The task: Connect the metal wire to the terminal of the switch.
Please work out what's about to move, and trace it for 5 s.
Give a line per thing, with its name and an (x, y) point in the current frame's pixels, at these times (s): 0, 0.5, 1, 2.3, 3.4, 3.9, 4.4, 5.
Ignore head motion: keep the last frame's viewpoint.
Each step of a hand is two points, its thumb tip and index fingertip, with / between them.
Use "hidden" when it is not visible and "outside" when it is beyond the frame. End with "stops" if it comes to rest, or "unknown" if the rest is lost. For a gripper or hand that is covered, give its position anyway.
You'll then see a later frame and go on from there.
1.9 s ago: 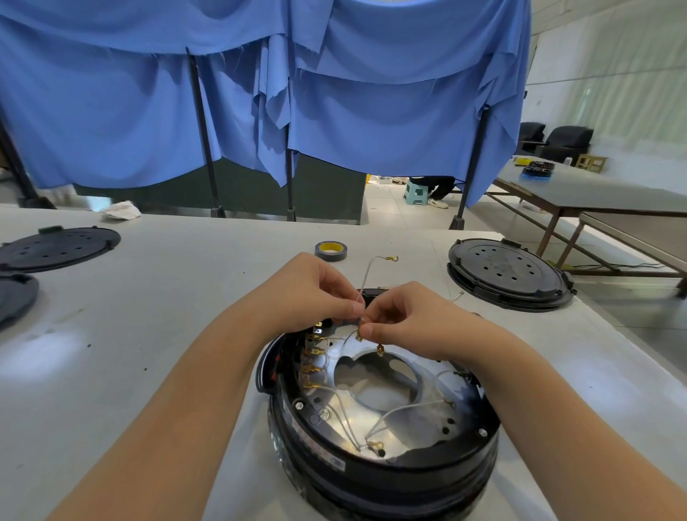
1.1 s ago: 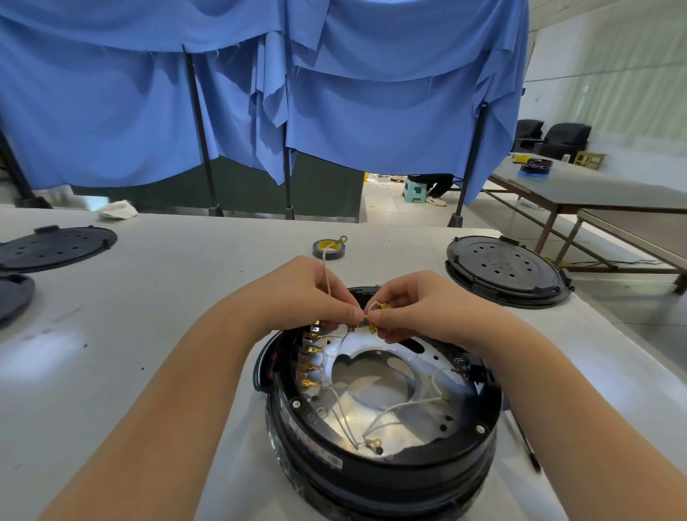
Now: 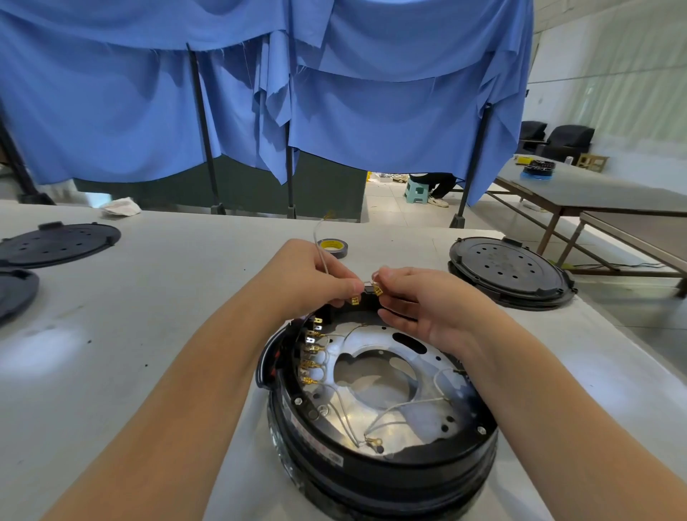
white wire with several brass connectors: (346, 281) (348, 315) (348, 328) (351, 322) (335, 339) (331, 345) (332, 347) (336, 348)
left hand: (363, 282)/(361, 289) (372, 352)/(377, 317) (369, 367)/(380, 334) (366, 298)/(363, 289) (316, 311)/(294, 315) stops
right hand: (372, 274)/(371, 282) (379, 278)/(393, 282) (364, 291)/(362, 279) (356, 309)/(363, 306) (328, 327)/(335, 334) (327, 329)/(327, 330) (327, 326)/(328, 328) (325, 324)/(325, 328)

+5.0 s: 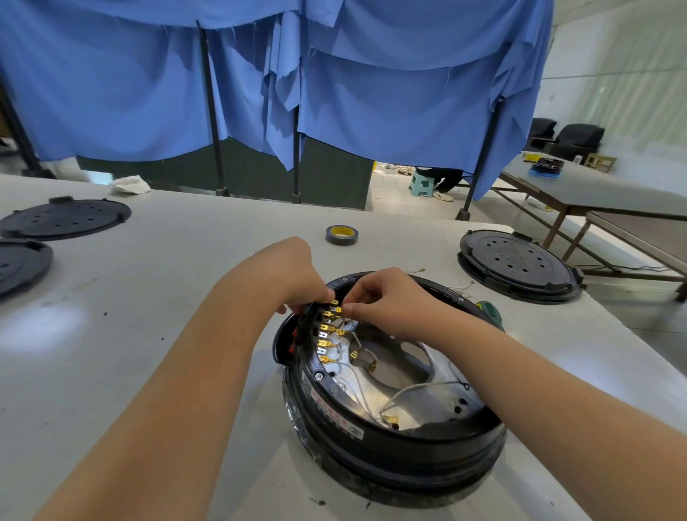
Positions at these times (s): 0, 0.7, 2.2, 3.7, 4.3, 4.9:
white wire with several brass connectors: (350, 330) (348, 329) (340, 333) stops
right hand: (340, 306)/(340, 310) (334, 305)/(333, 307) (330, 332)/(333, 331) (334, 322)/(337, 330) stops

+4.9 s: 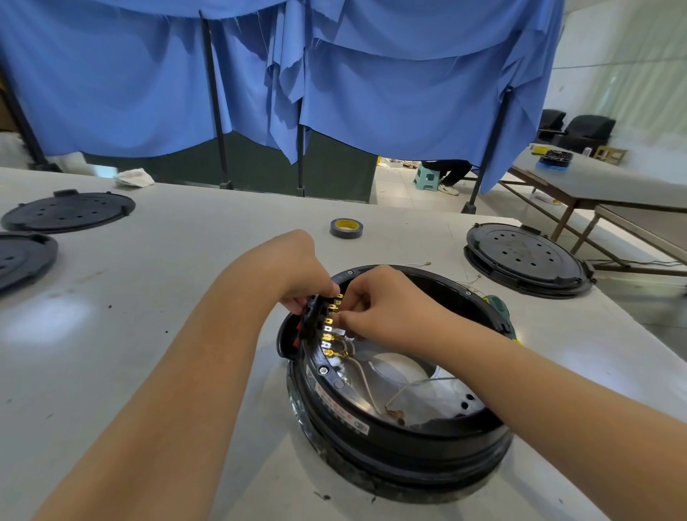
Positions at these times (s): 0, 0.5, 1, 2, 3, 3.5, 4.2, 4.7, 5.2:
right hand: (335, 317)/(340, 325) (332, 319)/(340, 322) (337, 338)/(339, 333) (335, 329)/(339, 338) (335, 328)/(335, 335) (337, 326)/(333, 337) (337, 325)/(332, 334) (337, 323)/(330, 333) (328, 357)/(327, 348)

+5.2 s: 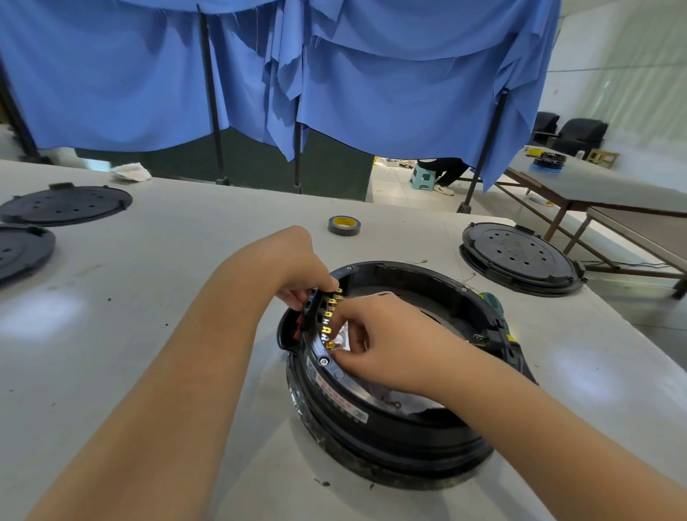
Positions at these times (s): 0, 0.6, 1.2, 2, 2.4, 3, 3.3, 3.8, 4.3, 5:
left hand: (335, 281)/(315, 284) (335, 282)/(313, 284) (333, 281)/(312, 283) (334, 281)/(312, 284) (333, 282)/(312, 285) (338, 294)/(296, 308) (330, 283)/(324, 263) (329, 280)/(325, 265) (326, 279)/(322, 271) (323, 274)/(324, 272)
right hand: (329, 350)/(327, 341) (325, 349)/(342, 350) (327, 342)/(341, 350) (333, 344)/(347, 349) (332, 344)/(346, 348) (328, 340)/(347, 346) (321, 340)/(351, 344) (320, 340)/(343, 342) (319, 338)/(342, 342) (329, 327)/(339, 323)

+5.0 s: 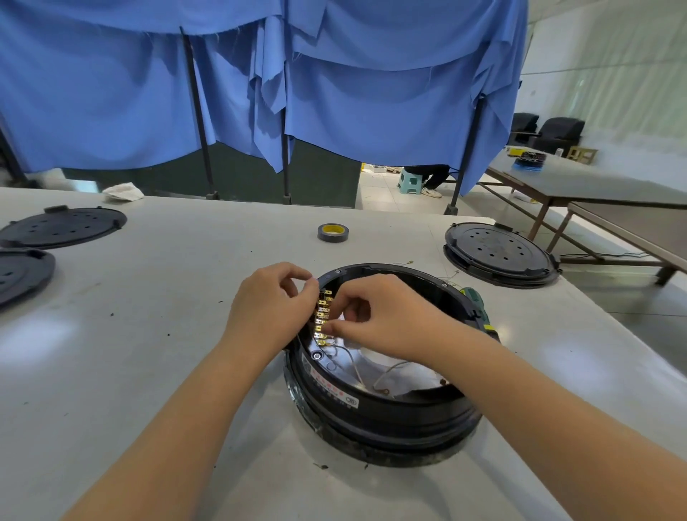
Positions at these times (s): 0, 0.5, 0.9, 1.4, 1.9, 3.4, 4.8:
white wire with brass end terminal: hidden hidden hidden (434, 273) (423, 229) (372, 290) (397, 271)
white wire with brass end terminal: hidden hidden hidden (434, 275) (419, 233) (369, 295) (376, 348)
left hand: (313, 278)/(314, 276) (316, 286)/(325, 266) (312, 287)/(331, 273) (316, 289)/(336, 282) (316, 292)/(336, 283) (334, 277)/(334, 286) (364, 311)/(361, 326)
right hand: (321, 325)/(330, 321) (445, 240)/(439, 246) (432, 270)/(425, 263) (432, 273)/(431, 275) (432, 233)/(430, 234) (373, 291)/(371, 298) (390, 268)/(386, 271)

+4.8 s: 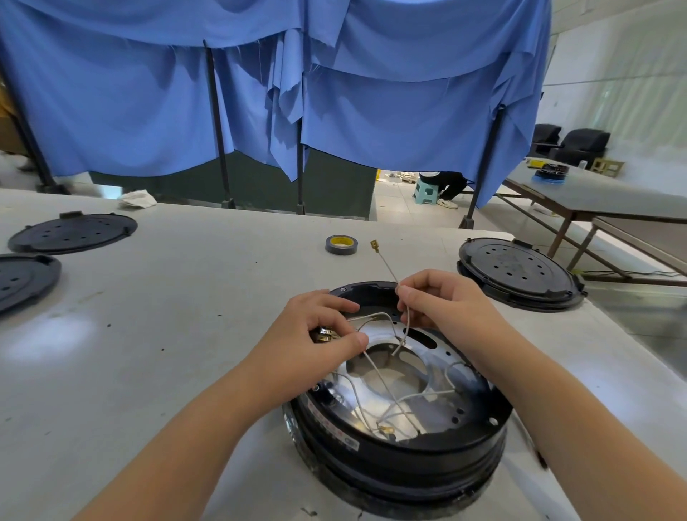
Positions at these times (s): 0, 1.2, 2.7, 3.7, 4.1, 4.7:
white wire with brass end terminal: (404, 292) (379, 316) (355, 317) (350, 320) stops
white wire with brass end terminal: (379, 376) (370, 406) stops
left hand: (366, 336)/(362, 353) (328, 298)/(334, 294) (316, 307)/(322, 291) (318, 306)/(317, 294) (317, 308)/(319, 298) (317, 307)/(320, 300)
right hand: (397, 289)/(392, 292) (380, 319)/(378, 318) (344, 311)/(341, 312) (338, 312)/(334, 313) stops

